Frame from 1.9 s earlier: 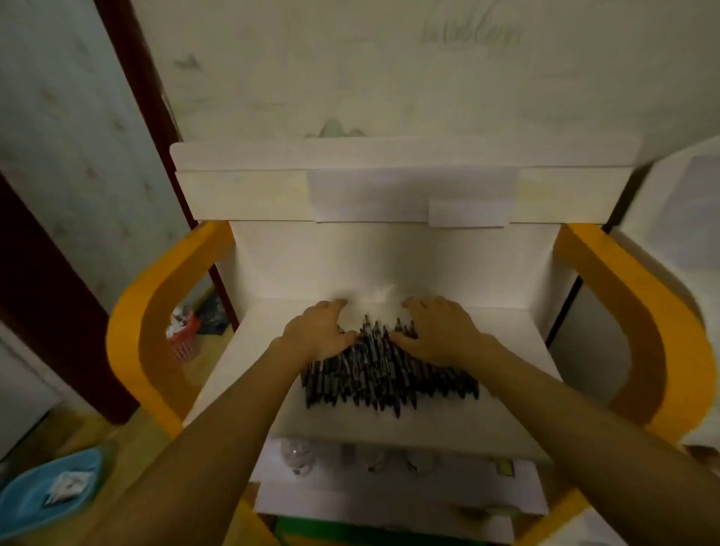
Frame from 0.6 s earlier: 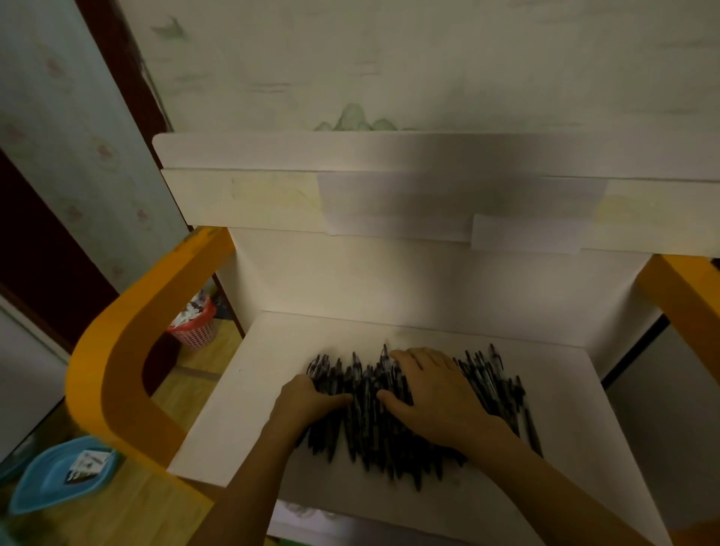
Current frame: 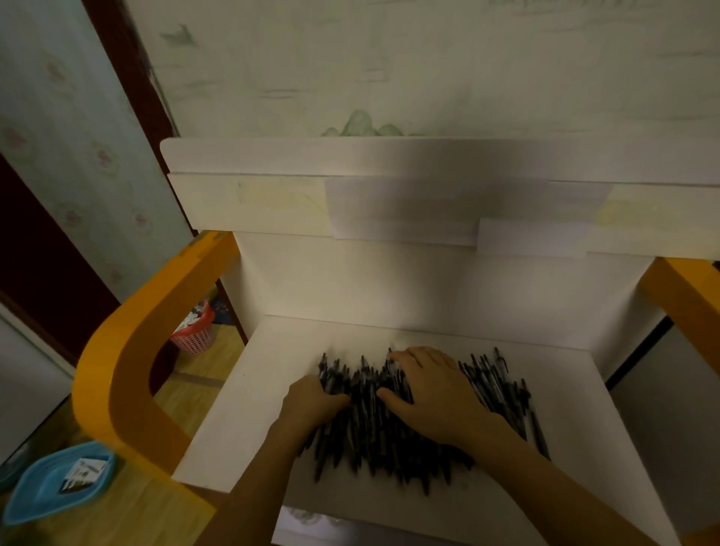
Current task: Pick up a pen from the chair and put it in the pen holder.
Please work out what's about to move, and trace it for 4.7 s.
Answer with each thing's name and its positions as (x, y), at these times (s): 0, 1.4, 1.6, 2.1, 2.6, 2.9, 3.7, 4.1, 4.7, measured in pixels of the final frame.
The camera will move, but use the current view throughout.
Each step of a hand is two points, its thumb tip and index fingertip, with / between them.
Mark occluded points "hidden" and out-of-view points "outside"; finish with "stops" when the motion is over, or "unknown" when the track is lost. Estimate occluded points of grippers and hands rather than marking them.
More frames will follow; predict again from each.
bunch of black pens: (326, 396) (342, 349) (367, 317) outside hidden hidden outside outside outside
left hand: (348, 398)/(335, 399) (361, 359)/(349, 351) (386, 329)/(376, 322) outside unknown
right hand: (380, 387)/(391, 351) (396, 357)/(411, 326) (431, 342)/(445, 308) outside unknown

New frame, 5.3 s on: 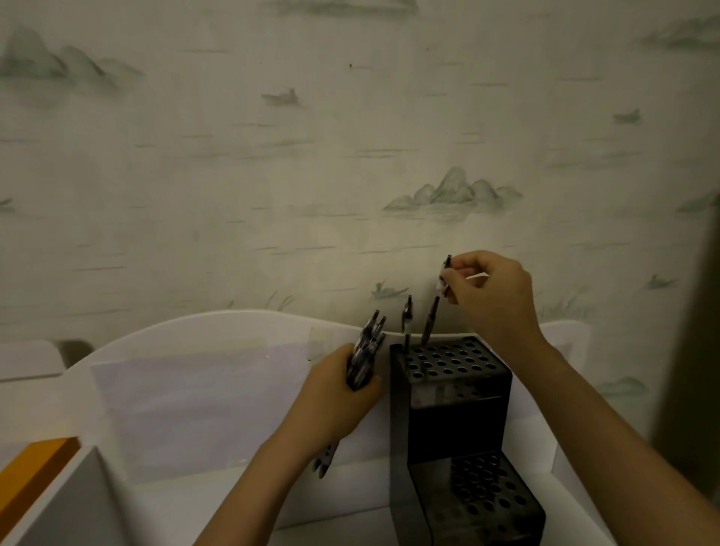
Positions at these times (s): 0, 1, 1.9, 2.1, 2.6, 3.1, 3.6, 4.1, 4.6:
bunch of black pens: (360, 367) (375, 372) (367, 368) (361, 369) (364, 366) (391, 374) (391, 376) (379, 375) (376, 379)
black click pen: (435, 303) (423, 318) stops
black click pen: hidden (392, 345) (447, 297) (443, 304) (434, 319) stops
black click pen: hidden hidden hidden hidden hidden (403, 343) (458, 293) (457, 303) (446, 321)
left hand: (376, 373)/(366, 376) (389, 378)/(386, 379) (388, 366)/(376, 370) (382, 368)/(370, 372) (385, 366)/(373, 370) (409, 375)/(413, 370) (414, 372)/(405, 380) (406, 368)/(388, 374) (400, 377)/(386, 383)
right hand: (446, 269)/(448, 267) (408, 334)/(403, 331) (455, 268)/(452, 270) (449, 275)/(448, 276) (432, 307)/(434, 302) (408, 342)/(398, 335) (474, 268)/(469, 264) (458, 282)/(465, 282) (444, 312)/(449, 309)

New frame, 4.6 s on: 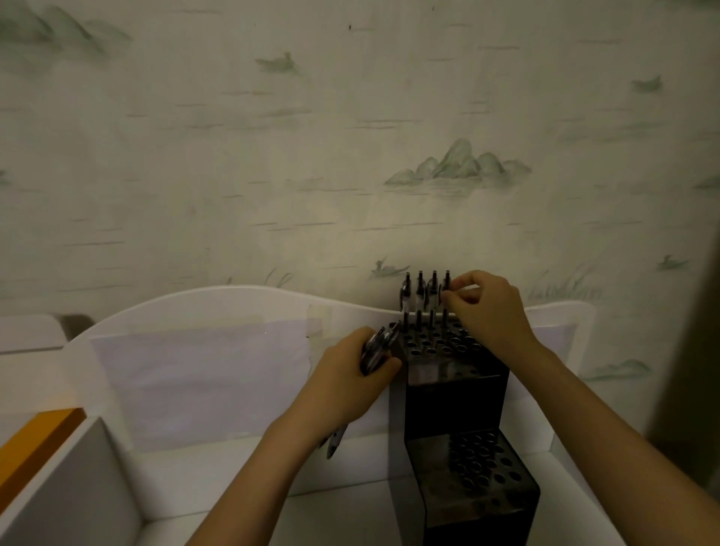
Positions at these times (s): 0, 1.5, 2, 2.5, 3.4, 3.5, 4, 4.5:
black click pen: hidden (489, 260) (465, 276) (458, 294) stops
black click pen: hidden hidden hidden hidden (423, 317) (450, 294) (484, 279) (472, 296)
left hand: (397, 354)/(383, 360) (394, 346)/(384, 357) (383, 347)/(368, 358) (388, 347)/(385, 361) (397, 359)/(401, 363) (395, 354)/(397, 363) (390, 339)/(387, 347) (390, 343)/(387, 352)
right hand: (445, 290)/(450, 287) (504, 233)/(502, 230) (467, 250)/(470, 251) (456, 289)/(467, 276) (463, 278)/(456, 280) (489, 251)/(483, 253) (489, 242)/(494, 238) (470, 281)/(474, 278)

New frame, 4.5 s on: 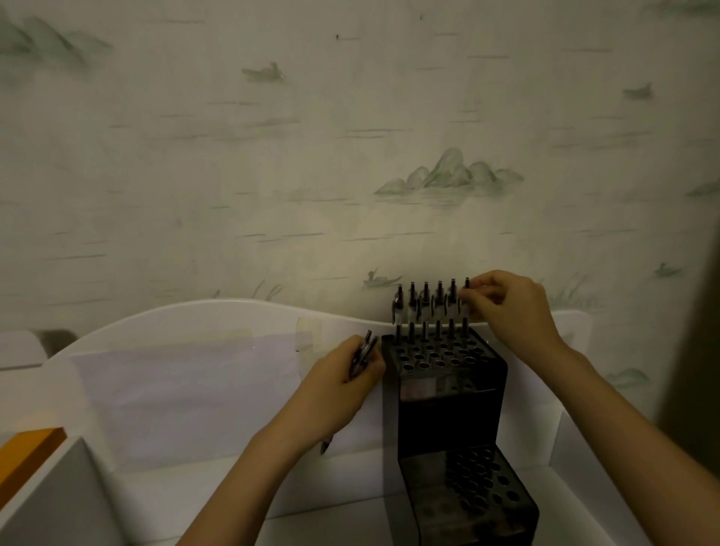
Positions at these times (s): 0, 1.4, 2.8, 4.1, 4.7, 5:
bunch of black pens: (359, 361) (349, 374) hidden hidden hidden hidden
black click pen: hidden (419, 297) (400, 318) stops
black click pen: hidden hidden (364, 363) (415, 324) stops
left hand: (381, 358)/(378, 367) (371, 372)/(361, 382) (376, 366)/(378, 376) (359, 377)/(352, 339) (345, 407)/(335, 368) (295, 479)/(282, 428)
right hand: (463, 291)/(468, 288) (426, 271)/(427, 261) (378, 354)/(379, 343) (412, 306)/(421, 304) (372, 420)/(384, 376) (330, 481)/(343, 421)

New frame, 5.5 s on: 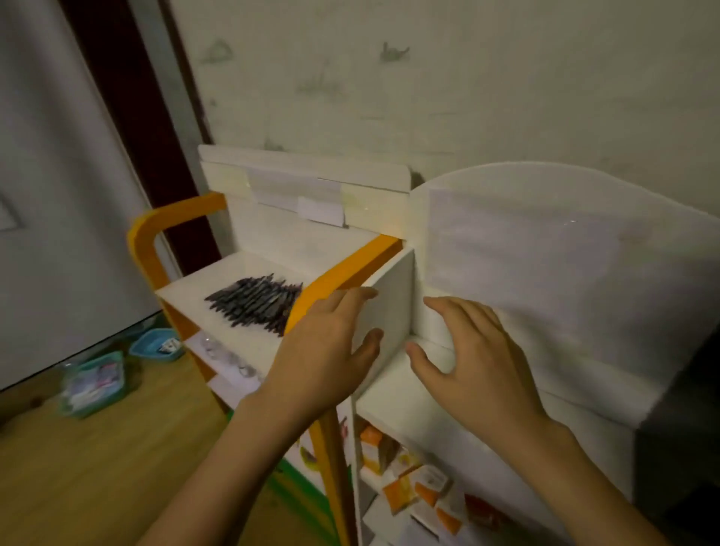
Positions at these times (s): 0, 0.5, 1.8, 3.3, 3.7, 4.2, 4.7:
bunch of black pens: hidden hidden hidden (246, 282) (248, 269) (251, 243) (253, 204)
left hand: (385, 325)/(378, 282) (124, 313)/(121, 271) (246, 277)/(234, 279) (253, 285)/(247, 284) (253, 271)/(247, 268) (250, 245)/(253, 240) (259, 207)/(253, 202)
right hand: (409, 344)/(428, 300) (150, 326)/(176, 285) (251, 272)/(271, 258) (251, 271)/(268, 267) (254, 266)/(270, 264) (262, 245)/(278, 239) (268, 208)/(284, 195)

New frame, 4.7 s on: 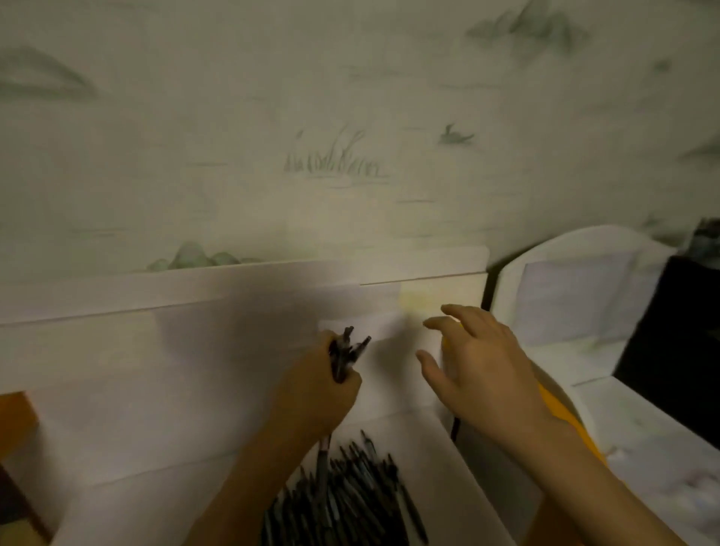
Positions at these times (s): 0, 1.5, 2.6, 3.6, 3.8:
bunch of black pens: (340, 365) outside outside outside outside
left hand: (353, 365)/(351, 361) outside outside outside outside
right hand: (424, 355)/(429, 325) outside outside outside outside

